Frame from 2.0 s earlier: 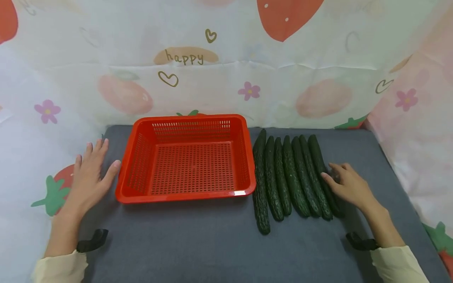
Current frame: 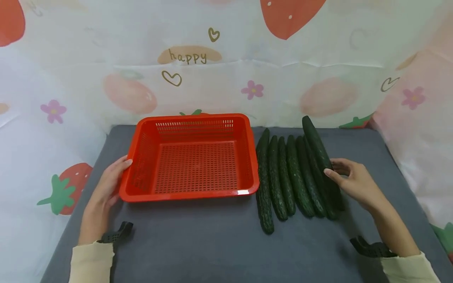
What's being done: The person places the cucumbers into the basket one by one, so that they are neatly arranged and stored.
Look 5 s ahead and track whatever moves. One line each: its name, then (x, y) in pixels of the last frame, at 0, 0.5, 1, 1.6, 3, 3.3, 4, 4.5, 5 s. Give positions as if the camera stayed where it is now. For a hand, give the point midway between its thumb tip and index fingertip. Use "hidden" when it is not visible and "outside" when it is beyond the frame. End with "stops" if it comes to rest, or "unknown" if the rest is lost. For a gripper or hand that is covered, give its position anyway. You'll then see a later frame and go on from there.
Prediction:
dark green cucumber: (323, 160) (297, 147) (257, 140) (220, 140) (201, 185) stops
right hand: (316, 164) (294, 155) (262, 151) (232, 149) (229, 157) (242, 159) (273, 152) (296, 155) (306, 163)

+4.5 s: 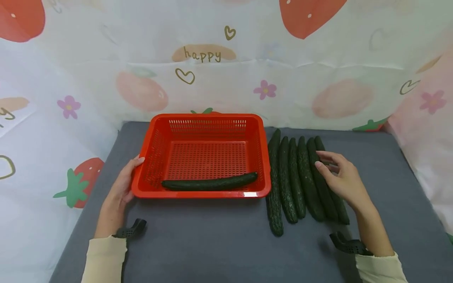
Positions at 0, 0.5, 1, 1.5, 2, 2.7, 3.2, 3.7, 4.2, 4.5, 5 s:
dark green cucumber: (331, 181) (331, 181) (329, 178) (330, 179) (333, 180) (336, 181) (331, 166) (310, 161) (273, 149) (255, 145) (223, 148)
right hand: (308, 158) (319, 166) (320, 174) (322, 175) (323, 174) (325, 176) (322, 165) (302, 161) (273, 156) (259, 154) (233, 152)

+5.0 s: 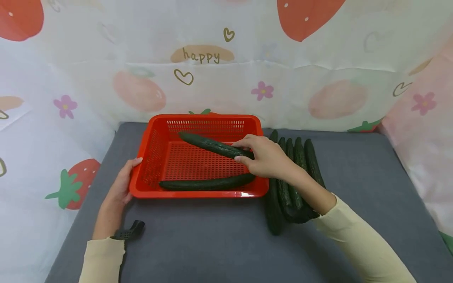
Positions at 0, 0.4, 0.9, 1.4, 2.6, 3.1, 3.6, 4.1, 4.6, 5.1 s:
dark green cucumber: (222, 149) (205, 150) (210, 173) stops
right hand: (231, 153) (216, 152) (210, 151) (227, 150) (274, 151) (301, 156) (308, 167) (308, 172) stops

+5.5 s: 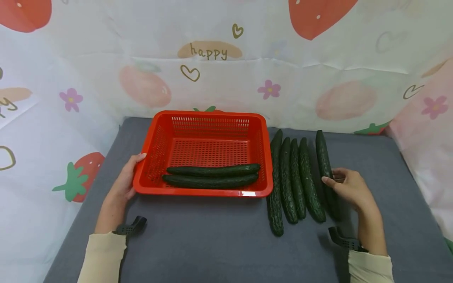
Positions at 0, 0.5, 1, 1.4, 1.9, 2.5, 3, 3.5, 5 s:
dark green cucumber: (326, 173) (323, 164) (316, 160) (303, 151) (261, 137) (220, 136) (212, 141) (204, 146) (210, 161)
right hand: (317, 171) (314, 163) (308, 161) (298, 155) (263, 146) (231, 141) (221, 144) (214, 146) (262, 144)

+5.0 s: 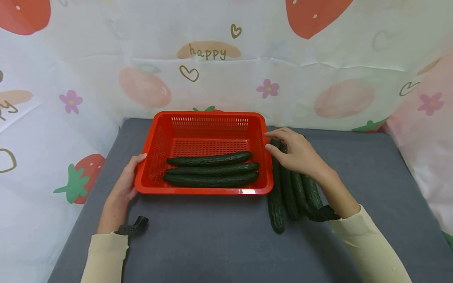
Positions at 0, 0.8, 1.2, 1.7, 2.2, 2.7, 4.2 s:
dark green cucumber: (310, 187) (310, 187) (310, 187) (310, 187) (307, 176) (307, 178) (312, 178)
right hand: (261, 142) (283, 153) (293, 155) (298, 160) (297, 164) (298, 167) (303, 169)

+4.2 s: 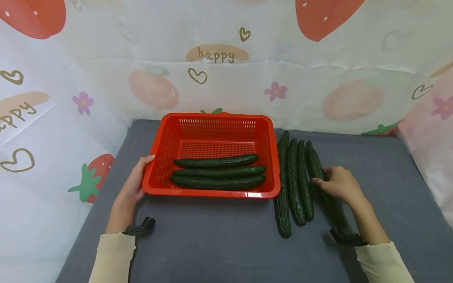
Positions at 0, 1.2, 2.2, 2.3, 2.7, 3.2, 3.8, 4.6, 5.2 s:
dark green cucumber: (321, 182) (300, 144) (264, 130) (259, 129) (240, 128) (224, 133) (212, 134) (217, 153) (217, 153)
right hand: (310, 173) (294, 148) (265, 137) (262, 137) (246, 135) (231, 138) (218, 136) (237, 139) (254, 145)

